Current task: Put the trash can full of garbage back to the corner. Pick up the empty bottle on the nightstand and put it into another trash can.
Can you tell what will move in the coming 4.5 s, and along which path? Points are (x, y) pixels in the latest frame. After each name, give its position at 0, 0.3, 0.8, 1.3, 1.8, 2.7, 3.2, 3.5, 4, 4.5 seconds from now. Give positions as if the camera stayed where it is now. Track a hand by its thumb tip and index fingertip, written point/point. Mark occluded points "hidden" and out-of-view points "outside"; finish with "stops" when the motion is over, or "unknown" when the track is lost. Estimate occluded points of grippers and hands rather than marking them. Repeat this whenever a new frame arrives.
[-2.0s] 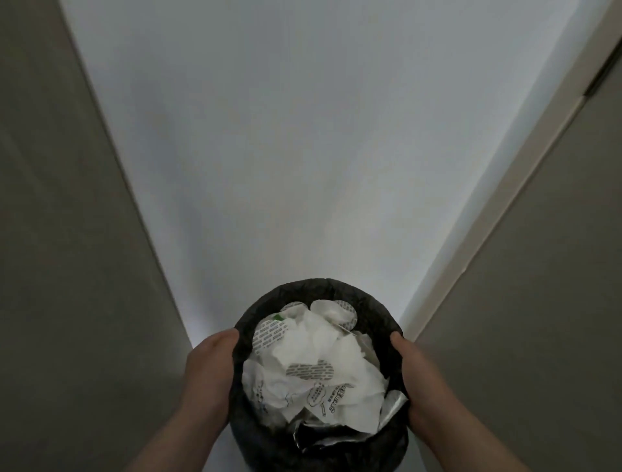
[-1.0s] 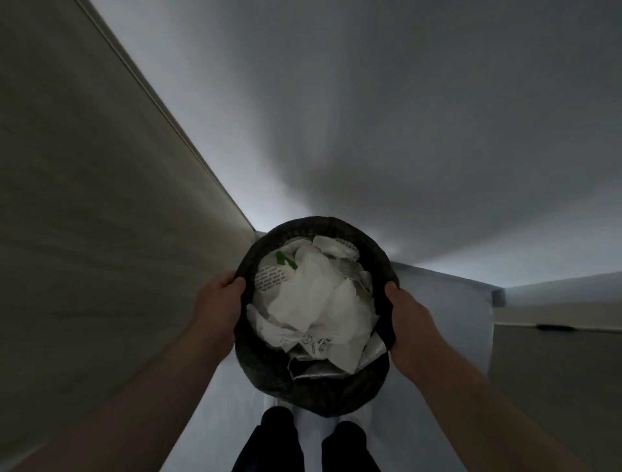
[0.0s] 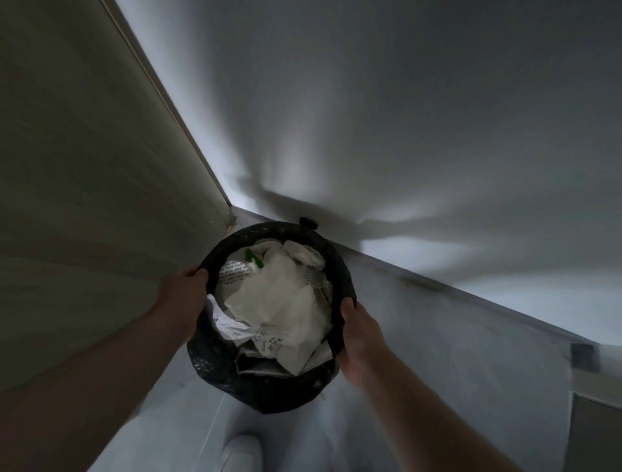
black-lined trash can full of paper: (272, 313) (270, 311) (269, 314) (270, 328) (270, 328) hidden hidden hidden hidden hidden
left hand: (205, 269)/(213, 268) (204, 271)/(214, 270) (206, 268)/(200, 261) unknown
right hand: (343, 303)/(331, 302) (336, 299)/(324, 299) (337, 296)/(343, 292) unknown

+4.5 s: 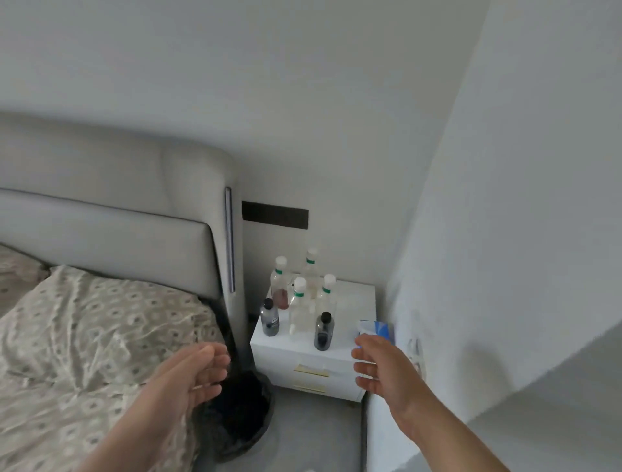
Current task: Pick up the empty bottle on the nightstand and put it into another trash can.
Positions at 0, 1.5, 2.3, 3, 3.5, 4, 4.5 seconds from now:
small dark bottle with black cap: (269, 318) (271, 314) (217, 368) (235, 399) hidden hidden hidden
small dark bottle with black cap: (324, 332) (323, 327) (260, 372) (247, 392) hidden hidden hidden
left hand: (207, 352)/(226, 352) (267, 306)/(269, 297) (213, 361)/(212, 349) (226, 393)/(226, 394) (227, 399)/(229, 396) (224, 342)/(229, 340) (305, 289)/(290, 267)
right hand: (357, 338)/(351, 345) (322, 317)/(322, 313) (258, 362)/(255, 352) (240, 384)/(238, 385) (245, 396)/(247, 391) (254, 342)/(249, 344) (295, 323)/(299, 322)

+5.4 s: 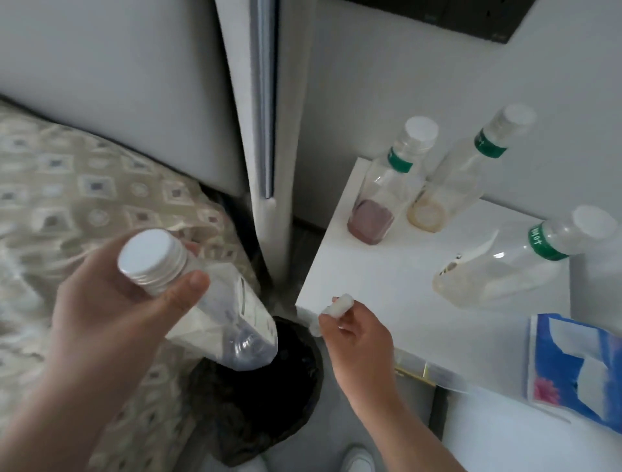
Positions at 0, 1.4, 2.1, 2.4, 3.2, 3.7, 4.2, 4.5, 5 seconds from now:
clear bottle with white cap and green band: (209, 307) (251, 362) (241, 355) stops
clear bottle with red residue: (389, 185) (389, 185) (389, 185) (389, 185) (389, 185) (410, 178) (312, 210) (129, 269) (162, 343)
clear bottle with white cap and green band: (515, 261) (515, 261) (515, 261) (515, 261) (515, 261) (502, 263) (446, 234) (315, 261) (251, 334)
tiny clear bottle with white cap: (332, 313) (282, 353) hidden hidden hidden hidden hidden hidden hidden
left hand: (207, 280)/(183, 240) (234, 352)/(225, 340) (223, 371)/(215, 356) (236, 328)/(237, 317) (466, 147)/(425, 99) (447, 145)/(433, 115) (295, 158)/(269, 105) (113, 241)/(69, 185) (160, 316)/(141, 296)
right hand: (323, 312)/(323, 322) (277, 349)/(280, 356) (259, 344)/(253, 344) (277, 313)/(271, 309) outside (555, 244)/(585, 210) (516, 201)/(526, 168) (339, 234)/(342, 202) (233, 316)/(240, 288)

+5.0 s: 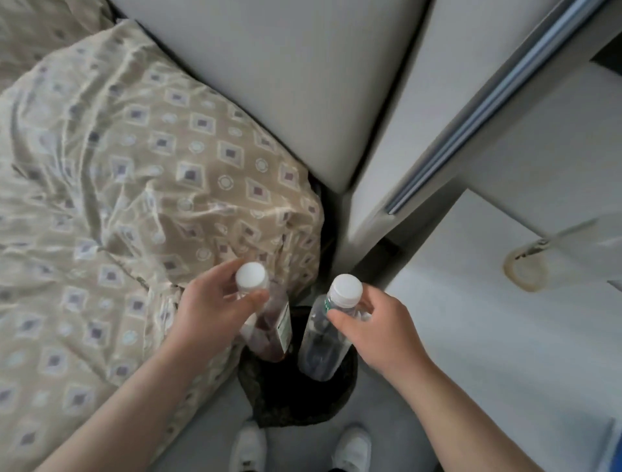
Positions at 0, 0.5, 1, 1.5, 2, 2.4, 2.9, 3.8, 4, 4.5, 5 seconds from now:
clear bottle with red residue: (264, 316) (275, 343) (276, 343) (270, 345) stops
clear bottle with white cap and green band: (328, 331) (311, 340) (309, 344) (314, 326) stops
clear bottle with yellowish residue: (564, 255) (564, 255) (564, 255) (564, 255) (564, 255) (564, 255) (569, 249) (374, 301) (316, 342) (300, 357) (295, 359)
left hand: (269, 292)/(265, 271) (279, 318)/(276, 313) (283, 326)/(275, 321) (309, 291)/(298, 278) (485, 299)/(458, 250) (467, 325)/(434, 281) (462, 324)/(431, 281) (274, 365)/(271, 355) (258, 383)/(251, 367) (257, 375)/(257, 363) (252, 367)/(257, 366)
right hand: (327, 313)/(337, 289) (304, 320)/(313, 314) (301, 330)/(304, 322) (318, 307)/(323, 296) outside outside outside (397, 287)/(403, 267) (320, 318)/(324, 306) (283, 334)/(290, 330) (338, 343)/(344, 347)

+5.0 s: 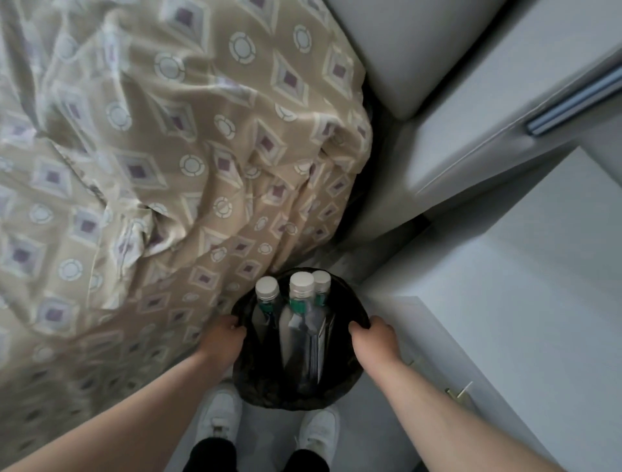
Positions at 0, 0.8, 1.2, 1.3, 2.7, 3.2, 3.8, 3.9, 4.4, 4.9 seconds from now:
white trash can with dark liner: (299, 343) (294, 351) (322, 298) (332, 272) hidden hidden hidden hidden hidden hidden
left hand: (240, 332)/(246, 333) (169, 351)/(183, 336) unknown
right hand: (352, 321)/(355, 326) (423, 325)/(420, 342) unknown

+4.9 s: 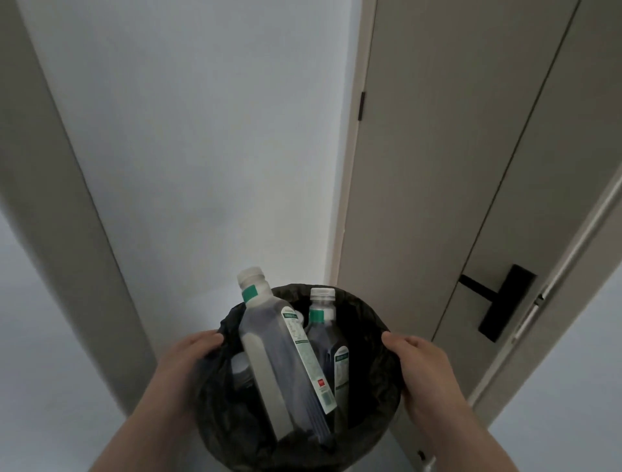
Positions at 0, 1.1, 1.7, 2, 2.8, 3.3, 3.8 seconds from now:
white trash can with dark liner: (297, 382) (291, 234) (285, 244) (278, 277) (268, 341) (263, 346) (262, 343)
left hand: (229, 339)/(240, 336) (257, 219)/(261, 220) (257, 240)/(258, 240) (252, 278)/(254, 277) (246, 348)/(247, 348) (241, 351)/(241, 351) (240, 348)/(240, 347)
right hand: (379, 336)/(372, 345) (320, 220)/(317, 223) (305, 231)/(301, 231) (297, 265)/(293, 263) (287, 330)/(284, 328) (282, 332)/(280, 335) (282, 332)/(280, 335)

